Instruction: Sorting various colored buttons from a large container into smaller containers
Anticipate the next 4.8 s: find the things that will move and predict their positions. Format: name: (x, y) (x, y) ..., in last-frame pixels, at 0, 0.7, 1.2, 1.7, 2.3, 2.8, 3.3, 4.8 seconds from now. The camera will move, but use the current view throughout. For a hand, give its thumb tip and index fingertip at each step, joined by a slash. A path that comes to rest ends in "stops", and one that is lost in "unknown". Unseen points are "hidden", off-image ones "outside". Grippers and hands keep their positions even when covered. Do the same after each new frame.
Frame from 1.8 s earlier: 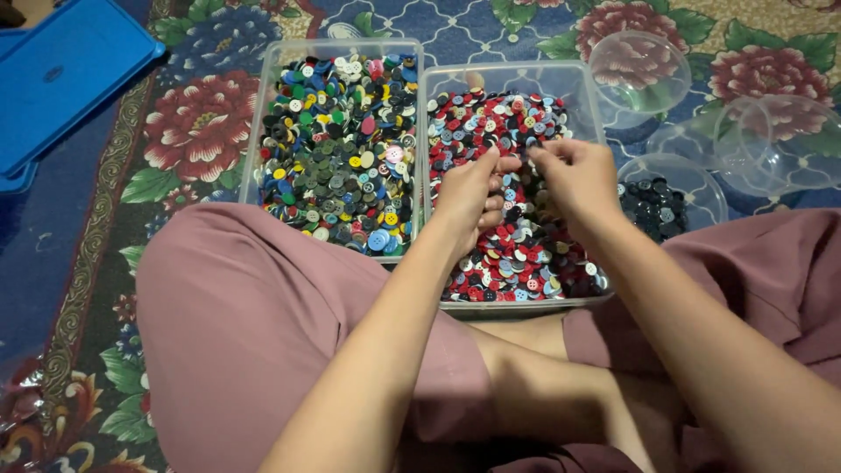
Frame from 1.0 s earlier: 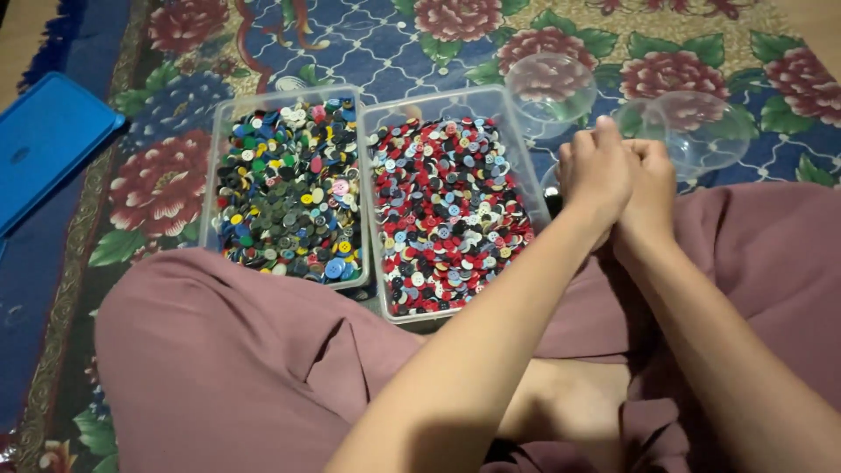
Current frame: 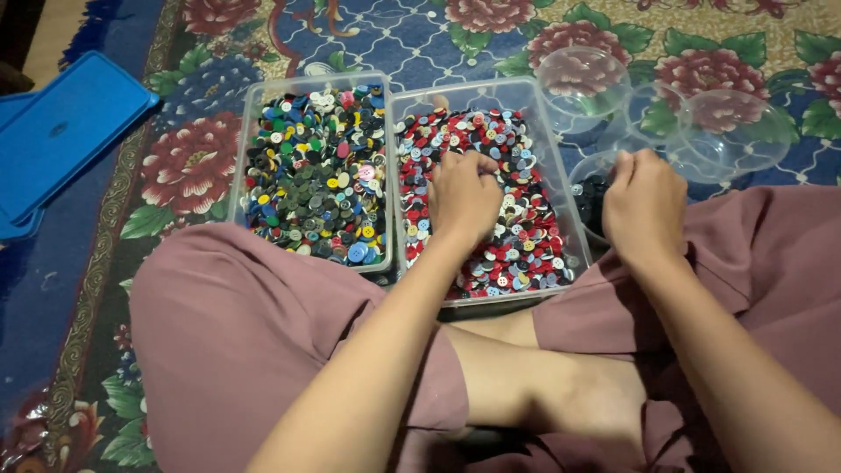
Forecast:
left hand: (483, 180)/(491, 175) (496, 180)/(504, 175) (478, 162)/(476, 165) (467, 161)/(470, 159) (456, 159)/(462, 160) (430, 156)/(456, 167) (463, 202)/(468, 187) (465, 175)/(471, 168)
right hand: (627, 157)/(627, 179) (603, 189)/(611, 149) (529, 147)/(518, 146) (511, 172)/(503, 173) (513, 164)/(507, 168) (507, 200)/(503, 185) (499, 188)/(498, 188) (497, 192)/(503, 182)

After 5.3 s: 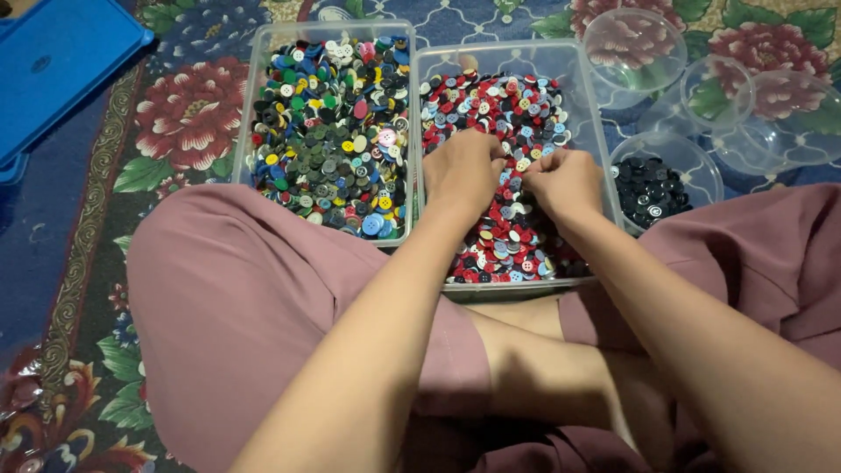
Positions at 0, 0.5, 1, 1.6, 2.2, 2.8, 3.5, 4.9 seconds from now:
left hand: (495, 162)/(500, 160) (504, 175)/(504, 171) (485, 154)/(489, 161) (488, 156)/(492, 162) (501, 163)/(499, 170) (480, 146)/(497, 157) (503, 155)/(506, 153) (495, 147)/(498, 147)
right hand: (528, 181)/(529, 177) (538, 189)/(529, 177) (518, 188)/(524, 170) (515, 193)/(523, 205) (534, 146)/(524, 180) (516, 182)/(520, 170) (519, 183)/(520, 179) (561, 126)/(539, 138)

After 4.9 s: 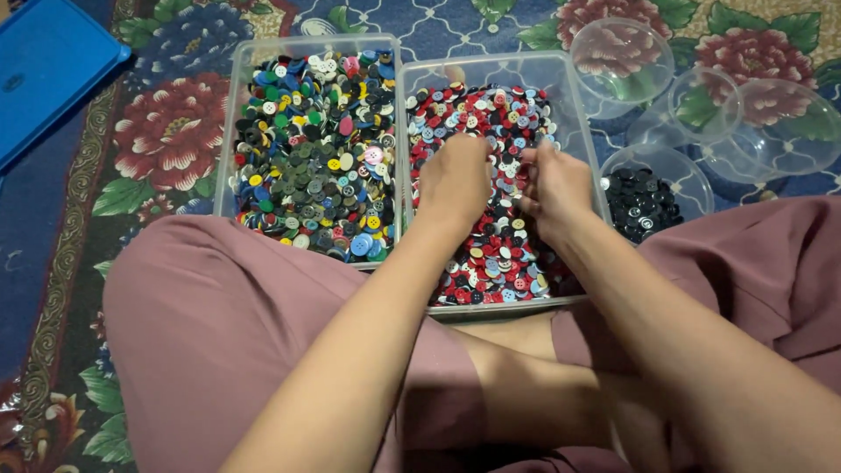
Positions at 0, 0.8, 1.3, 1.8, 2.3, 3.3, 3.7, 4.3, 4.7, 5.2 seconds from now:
handful of black buttons: hidden hidden hidden (458, 157) hidden hidden hidden hidden hidden (465, 204)
handful of black buttons: hidden hidden (546, 146) hidden hidden (560, 224) hidden hidden hidden (579, 225)
left hand: (481, 163)/(484, 161) (491, 159)/(492, 154) (491, 154)/(493, 158) (444, 129)/(451, 134) (483, 187)/(484, 166) (503, 196)/(496, 191) (504, 208)/(507, 202) (475, 211)/(478, 211) (482, 195)/(482, 201) (453, 155)/(472, 178)
right hand: (547, 141)/(525, 153) (552, 153)/(532, 171) (524, 142)/(527, 147) (506, 171)/(498, 162) (543, 163)/(545, 170) (567, 172)/(532, 197) (541, 186)/(530, 197) (518, 209)/(522, 200) (509, 233)/(508, 222) (598, 172)/(584, 200)

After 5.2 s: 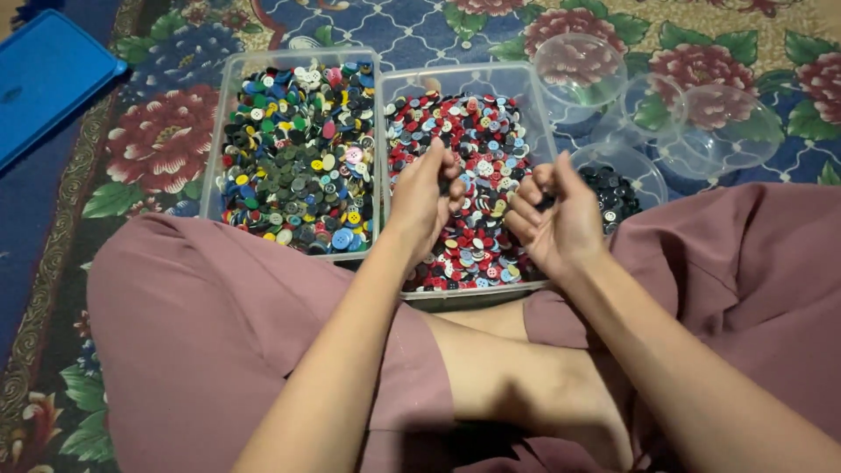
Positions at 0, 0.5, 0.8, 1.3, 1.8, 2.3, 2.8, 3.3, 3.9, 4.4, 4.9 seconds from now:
left hand: (433, 141)/(450, 161) (476, 189)/(483, 182) (477, 184)/(477, 185) (435, 149)/(446, 161) (474, 194)/(483, 186) (458, 191)/(464, 192) (468, 173)/(464, 183) (446, 145)/(443, 159) (440, 136)/(462, 157) (441, 141)/(465, 151) (501, 168)/(503, 171)
right hand: (560, 153)/(548, 176) (483, 210)/(493, 196) (493, 188)/(495, 194) (531, 165)/(525, 178) (503, 198)/(501, 199) (499, 206)/(494, 196) (511, 182)/(510, 194) (489, 171)/(505, 192) (505, 197)/(515, 170) (496, 169)/(505, 179) (506, 205)/(494, 223)

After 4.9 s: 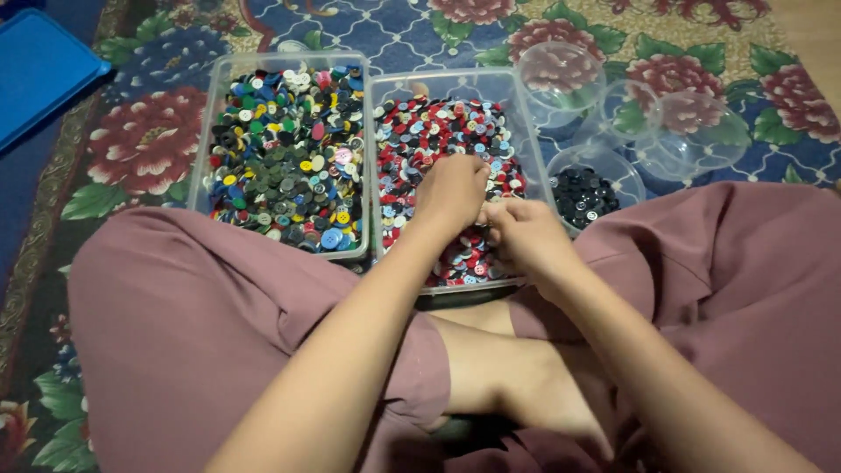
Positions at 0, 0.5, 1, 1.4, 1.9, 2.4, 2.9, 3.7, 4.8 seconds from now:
left hand: (487, 171)/(489, 175) (485, 188)/(496, 186) (498, 175)/(495, 168) (474, 155)/(471, 171) (432, 142)/(455, 150) (444, 145)/(468, 159) (494, 154)/(492, 163) (505, 166)/(507, 167) (473, 149)/(471, 154)
right hand: (492, 206)/(481, 223) (491, 199)/(505, 255) (518, 194)/(501, 214) (555, 163)/(526, 193) (503, 184)/(506, 172) (505, 182)/(506, 180) (517, 169)/(517, 185) (504, 188)/(496, 184) (506, 184)/(489, 213)

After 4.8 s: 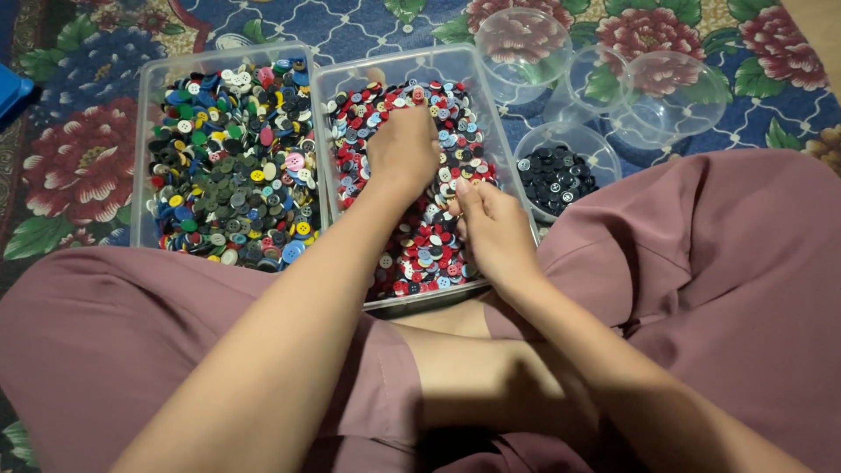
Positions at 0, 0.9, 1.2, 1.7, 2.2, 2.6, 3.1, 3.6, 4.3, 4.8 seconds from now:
left hand: (431, 141)/(431, 145) (453, 130)/(434, 144) (403, 115)/(408, 126) (429, 111)/(454, 130) (445, 146)/(456, 140) (449, 139)/(446, 140) (419, 91)/(427, 108) (443, 111)/(460, 122) (465, 143)/(454, 146) (467, 162)/(462, 162)
right hand: (464, 185)/(450, 217) (484, 171)/(460, 187) (497, 152)/(469, 186) (464, 176)/(460, 220) (456, 199)/(455, 192) (452, 179)/(447, 208) (457, 153)/(461, 191) (475, 189)/(480, 178) (476, 192)/(469, 186) (488, 167)/(468, 171)

